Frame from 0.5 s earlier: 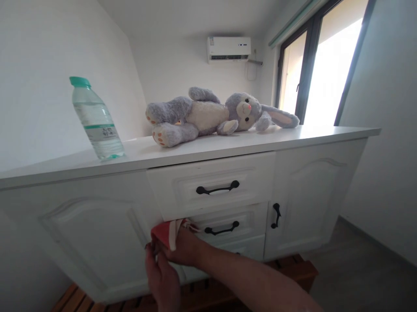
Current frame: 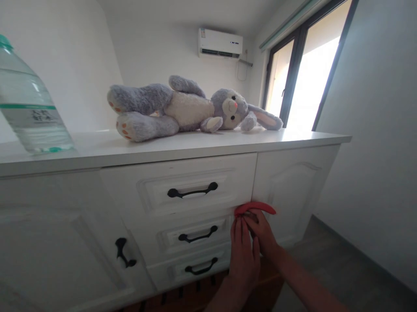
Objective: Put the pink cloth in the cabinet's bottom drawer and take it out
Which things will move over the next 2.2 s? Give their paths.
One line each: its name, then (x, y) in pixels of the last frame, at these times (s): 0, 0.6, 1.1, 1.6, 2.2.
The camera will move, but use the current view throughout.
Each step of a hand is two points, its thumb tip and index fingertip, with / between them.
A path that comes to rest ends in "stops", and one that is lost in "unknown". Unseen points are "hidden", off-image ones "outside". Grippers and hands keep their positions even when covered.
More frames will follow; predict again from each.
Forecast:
pink and red cloth: (253, 211) (174, 256) (183, 230) (234, 234) (184, 229)
left hand: (252, 242)/(244, 223) (169, 287)/(165, 273) (177, 258)/(174, 238) (233, 254)/(229, 237) (173, 263)/(168, 241)
right hand: (246, 222)/(240, 215) (166, 270)/(164, 270) (174, 249)/(170, 240) (233, 247)/(222, 237) (174, 251)/(169, 236)

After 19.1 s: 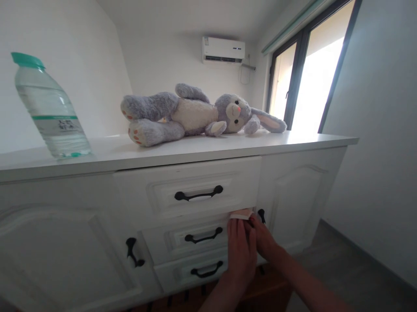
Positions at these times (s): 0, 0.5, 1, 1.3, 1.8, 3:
pink and red cloth: (241, 215) (234, 240) (151, 248) (178, 235) (233, 230) (229, 259)
left hand: (248, 233)/(240, 219) (233, 258)/(232, 247) (142, 269)/(141, 259) (180, 250)/(182, 237) (238, 245)/(237, 233) (202, 270)/(213, 252)

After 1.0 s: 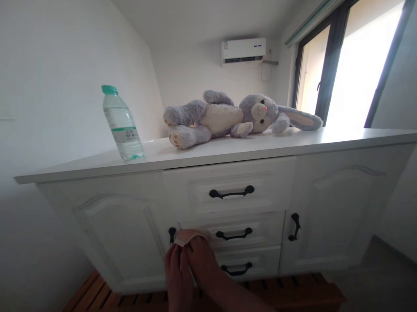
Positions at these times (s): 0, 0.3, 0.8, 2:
pink and red cloth: (188, 237) (211, 229) (264, 231) (263, 258)
left hand: (183, 254)/(180, 246) (214, 243)/(214, 231) (271, 247)/(269, 234) (238, 264)/(245, 249)
right hand: (187, 253)/(180, 244) (213, 241)/(205, 232) (261, 248)/(256, 235) unknown

